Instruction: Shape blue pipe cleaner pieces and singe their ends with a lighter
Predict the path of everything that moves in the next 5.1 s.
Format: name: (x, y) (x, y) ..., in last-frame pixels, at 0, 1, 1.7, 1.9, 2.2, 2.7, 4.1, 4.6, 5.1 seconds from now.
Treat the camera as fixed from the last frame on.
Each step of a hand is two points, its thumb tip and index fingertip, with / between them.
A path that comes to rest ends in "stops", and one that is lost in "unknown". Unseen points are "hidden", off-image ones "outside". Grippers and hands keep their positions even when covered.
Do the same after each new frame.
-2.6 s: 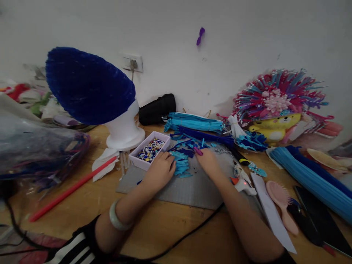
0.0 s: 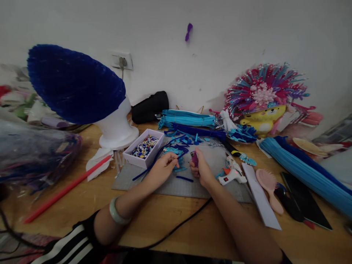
right hand: (194, 148)/(195, 164) (193, 153)/(195, 165) (200, 147)/(195, 162) (184, 154)/(186, 162) (180, 159)/(184, 164) (182, 162)/(181, 162) unknown

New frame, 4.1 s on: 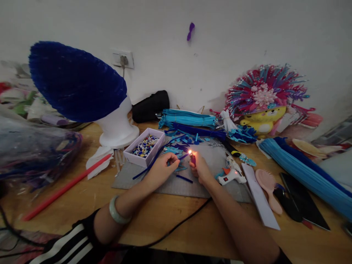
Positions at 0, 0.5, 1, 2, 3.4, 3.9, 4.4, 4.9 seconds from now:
purple lighter: hidden hidden (195, 159) (189, 144) hidden (205, 153) (198, 159) (199, 160)
short dark blue pipe cleaner piece: hidden hidden hidden hidden hidden (176, 168) (184, 168) (183, 159)
left hand: (179, 161)/(177, 164) (179, 161)/(177, 165) (178, 161)/(177, 165) (178, 165)/(176, 148) (181, 163)/(180, 152) (181, 166)/(183, 170) (183, 167)/(183, 172) (175, 158)/(173, 169)

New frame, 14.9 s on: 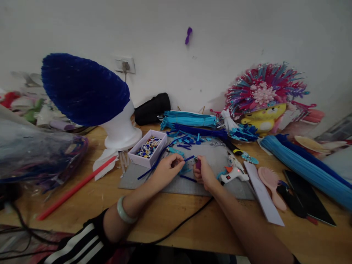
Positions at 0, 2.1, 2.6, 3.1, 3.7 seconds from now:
short dark blue pipe cleaner piece: hidden hidden hidden (200, 156) (186, 162)
left hand: (183, 162)/(183, 165) (178, 158)/(179, 160) (171, 156)/(173, 155) (176, 158)/(180, 158) (182, 162)/(186, 163)

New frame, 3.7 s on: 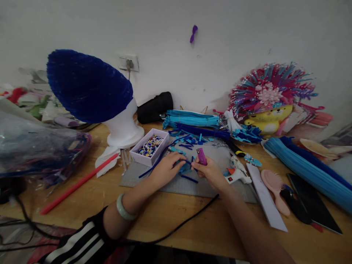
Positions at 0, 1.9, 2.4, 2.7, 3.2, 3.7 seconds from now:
purple lighter: (201, 156) (201, 164) (201, 165) (201, 165) (203, 160) (202, 158)
short dark blue pipe cleaner piece: (188, 162) (189, 160) (189, 161) (189, 160) (187, 155) (182, 156)
left hand: (183, 162)/(187, 163) (183, 162)/(178, 171) (183, 162)/(178, 170) (182, 162)/(177, 170) (188, 156)/(184, 165) (186, 160)/(182, 157)
right hand: (190, 163)/(197, 162) (199, 155)/(201, 170) (198, 155)/(201, 170) (197, 153)/(199, 170) (191, 158)/(190, 161) (190, 160)/(192, 164)

